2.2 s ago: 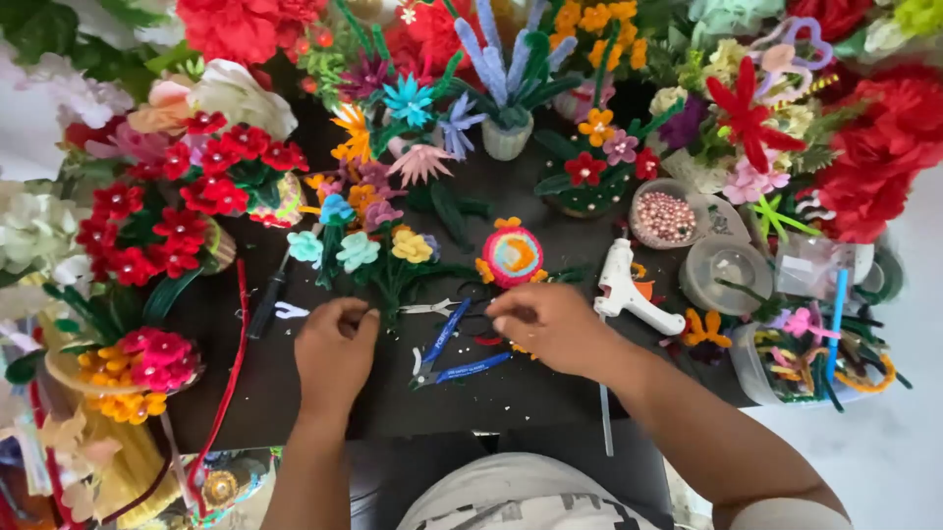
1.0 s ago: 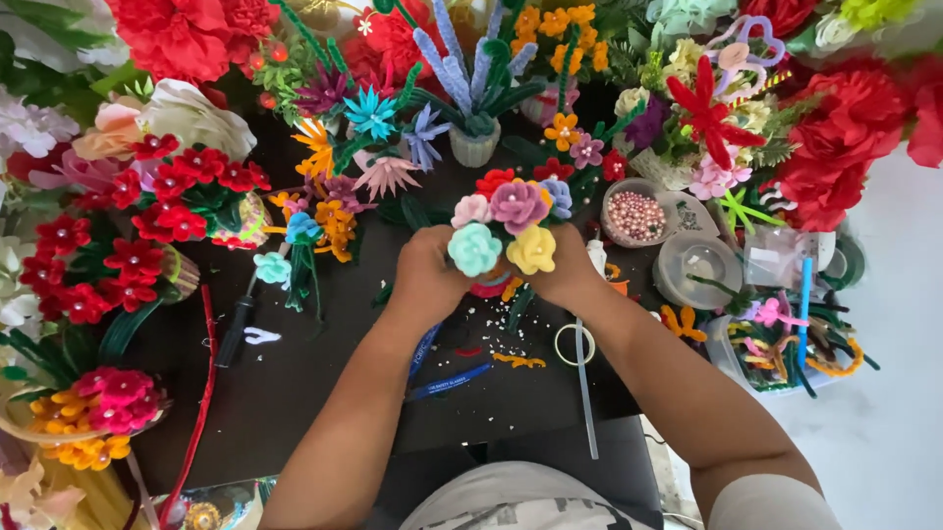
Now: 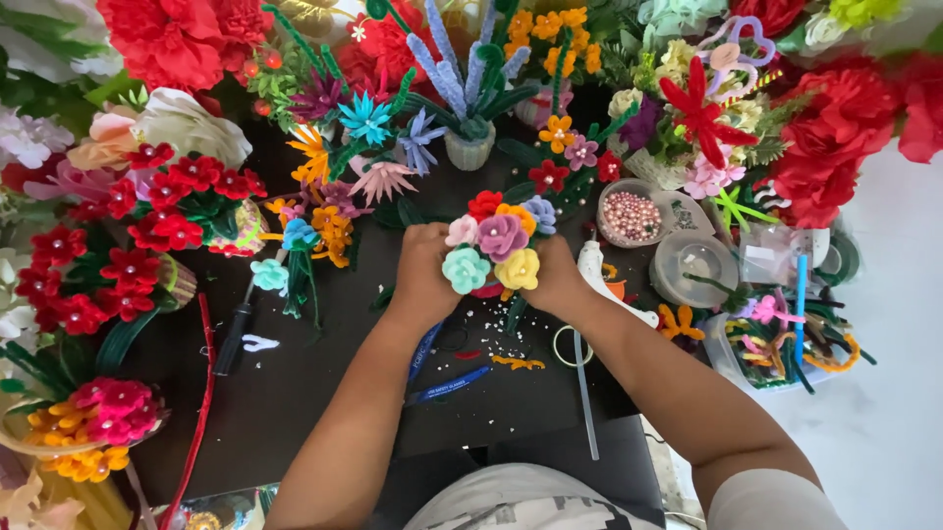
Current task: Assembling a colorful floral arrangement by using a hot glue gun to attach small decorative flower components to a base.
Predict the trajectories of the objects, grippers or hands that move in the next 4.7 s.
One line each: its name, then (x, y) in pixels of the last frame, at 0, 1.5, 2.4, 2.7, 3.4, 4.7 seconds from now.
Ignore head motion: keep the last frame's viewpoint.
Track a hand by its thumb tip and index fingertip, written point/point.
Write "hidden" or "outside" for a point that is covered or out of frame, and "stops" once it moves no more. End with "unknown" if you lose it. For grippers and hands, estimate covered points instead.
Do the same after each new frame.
green pipe-cleaner leaf: (514, 315) (514, 315) (561, 301) (537, 309) (508, 322) (509, 305)
left hand: (481, 260)/(472, 264) (478, 266)/(471, 239) (473, 260)/(465, 249) (468, 261)/(458, 241) stops
right hand: (501, 264)/(507, 261) (506, 275)/(496, 258) (537, 299)/(544, 284) (515, 282)/(517, 272) (497, 285)/(499, 278) (515, 274)/(506, 282)

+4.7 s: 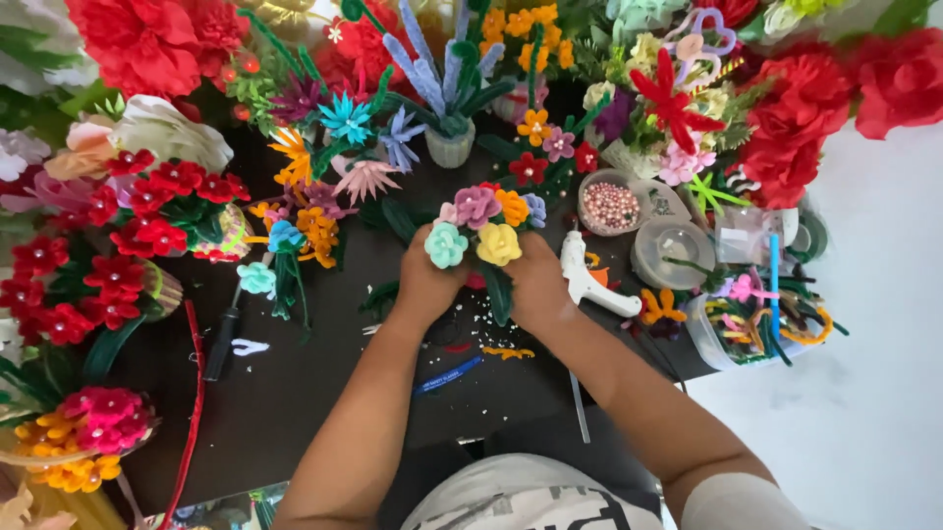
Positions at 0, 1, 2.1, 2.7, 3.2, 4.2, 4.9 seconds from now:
green pipe-cleaner leaf: (497, 291) (492, 297) (491, 307) (538, 352) (508, 345) (539, 331) (519, 348)
left hand: (468, 256)/(451, 232) (455, 276)/(447, 240) (470, 296)/(477, 270) (522, 367)/(520, 328) (522, 362)/(535, 352) (535, 353)/(528, 369) (521, 363)/(519, 383)
right hand: (501, 263)/(493, 271) (535, 291)/(517, 282) (507, 283)/(482, 269) (541, 338)/(509, 315) (544, 328)/(527, 317) (564, 292)/(565, 325) (540, 355)/(538, 330)

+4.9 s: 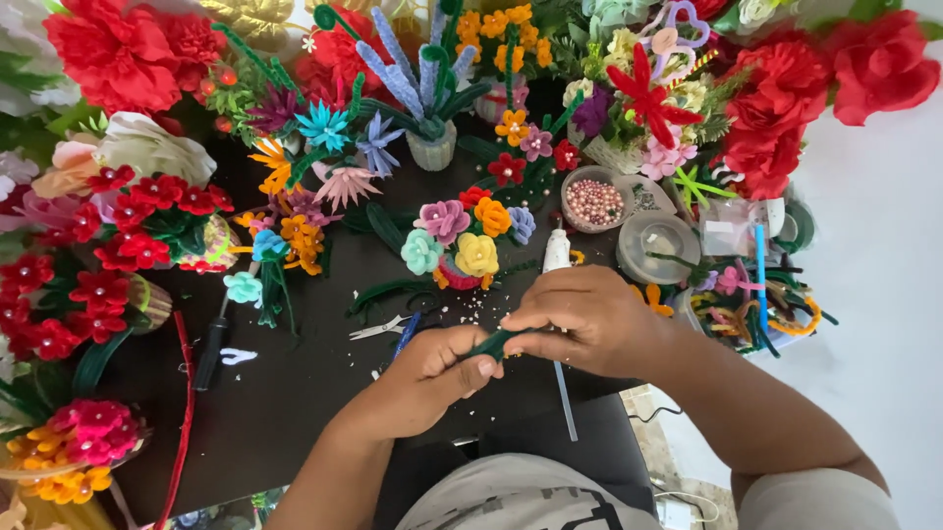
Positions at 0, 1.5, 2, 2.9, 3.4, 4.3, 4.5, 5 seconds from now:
green pipe-cleaner leaf: (494, 344) (505, 327) (503, 337) (516, 369) (512, 370) (508, 327) (508, 347) (511, 344)
left hand: (491, 359)/(492, 380) (495, 327)/(490, 347) (500, 347)/(493, 377) (491, 409)/(499, 422) (503, 405)/(510, 416) (501, 339)/(475, 369) (493, 364)/(507, 378) (505, 352)/(474, 372)
right hand: (510, 351)/(505, 325) (522, 343)/(496, 309) (536, 317)/(525, 314) (552, 330)/(556, 319) (532, 333)/(534, 322) (527, 322)/(511, 308) (533, 335)/(528, 324) (507, 324)/(511, 339)

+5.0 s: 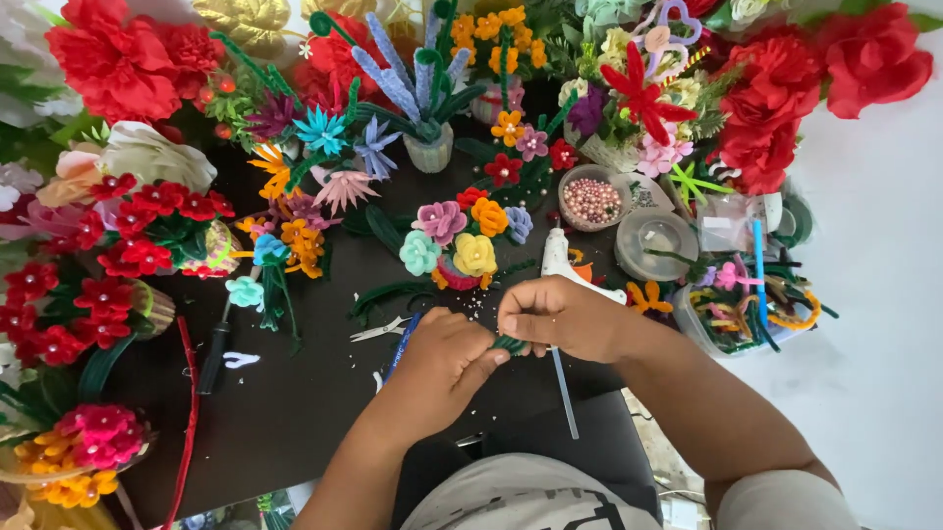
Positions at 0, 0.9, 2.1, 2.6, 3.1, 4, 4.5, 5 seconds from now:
green pipe-cleaner leaf: (508, 343) (502, 328) (484, 331) (492, 362) (312, 274) (380, 233) stops
green pipe-cleaner leaf: (383, 228) (383, 228) (383, 228) (383, 228) (383, 228) (343, 280) (427, 303) (418, 325)
left hand: (502, 351)/(472, 371) (497, 337)/(489, 368) (460, 296)/(462, 310) (460, 340)/(450, 360) (306, 272)/(304, 273) (401, 303)/(390, 304) (477, 328)/(469, 320) (483, 336)/(475, 334)
right hand: (503, 323)/(508, 338) (521, 307)/(508, 298) (512, 337)/(514, 356) (538, 357)/(518, 353) (539, 325)/(525, 315) (508, 339)/(495, 315) (497, 330)/(494, 312) (489, 341)/(480, 326)

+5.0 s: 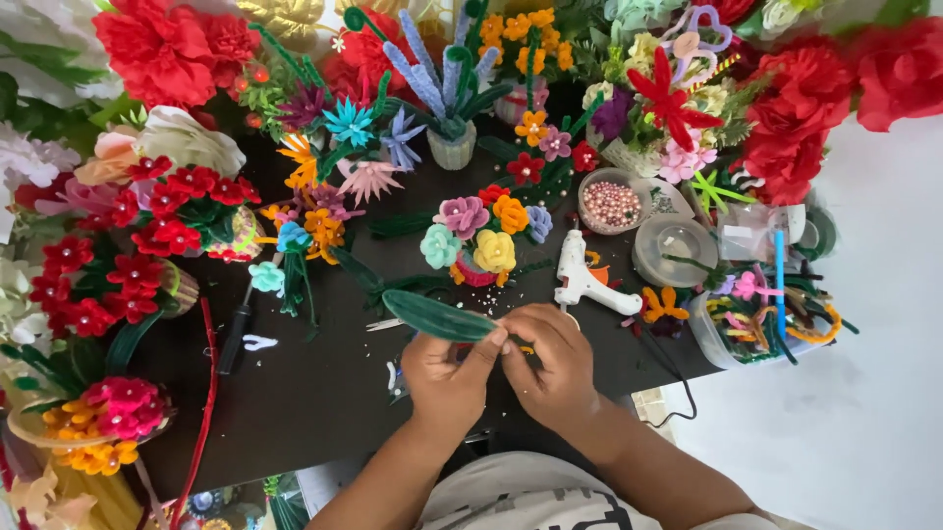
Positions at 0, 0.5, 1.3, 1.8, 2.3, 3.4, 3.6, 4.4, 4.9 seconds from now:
green pipe-cleaner leaf: (438, 317) (445, 322) (534, 343) (542, 346) (557, 355) (401, 291) (401, 296) (481, 332) (404, 320)
white hot glue gun: (575, 271) (575, 271) (575, 271) (575, 271) (575, 271) (643, 275) (639, 316) (627, 333) (602, 340)
left hand: (500, 331)/(492, 329) (506, 350)/(504, 352) (535, 391)/(506, 394) (525, 365)/(526, 379) (535, 377)/(506, 397) (435, 295)/(427, 287) (451, 299)/(437, 291) (526, 369)/(518, 351) (438, 342)/(431, 326)
right hand: (506, 335)/(498, 321) (509, 364)/(495, 359) (531, 331)/(522, 339) (549, 325)/(529, 319) (573, 326)/(569, 341) (626, 324)/(644, 270) (593, 347)/(587, 314) (603, 372)/(594, 366) (585, 376)/(574, 374)

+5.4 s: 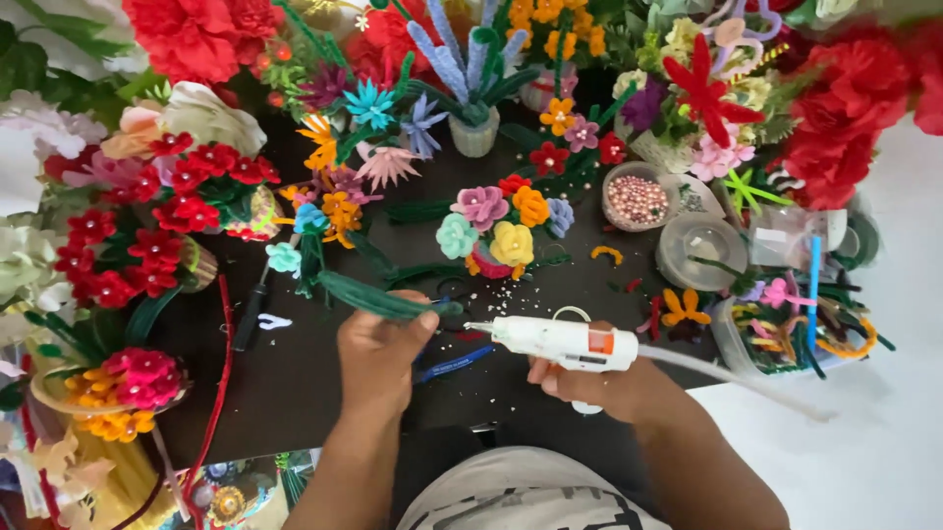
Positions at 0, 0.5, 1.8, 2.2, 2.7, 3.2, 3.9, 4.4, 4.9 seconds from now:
green pipe-cleaner leaf: (377, 299) (392, 342) (380, 299) (380, 298) (381, 296) (387, 296) (367, 300) (480, 315) (563, 363)
white hot glue gun: (564, 343) (540, 335) (532, 337) (536, 336) (536, 338) (545, 338) (544, 343) (592, 276) (587, 264)
left hand: (433, 320)/(420, 304) (451, 320)/(441, 320) (433, 306)/(425, 299) (432, 304)/(424, 296) (427, 303)/(421, 294) (434, 305)/(428, 296) (414, 309)/(408, 301) (493, 354)/(495, 350) (540, 408)/(536, 397)
right hand: (544, 385)/(536, 383) (521, 371)/(516, 372) (507, 355)/(538, 362) (510, 355)/(507, 354) (513, 359)/(501, 347) (518, 361)/(546, 366) (529, 366)/(554, 371) (603, 311)/(617, 278) (559, 378)/(536, 344)

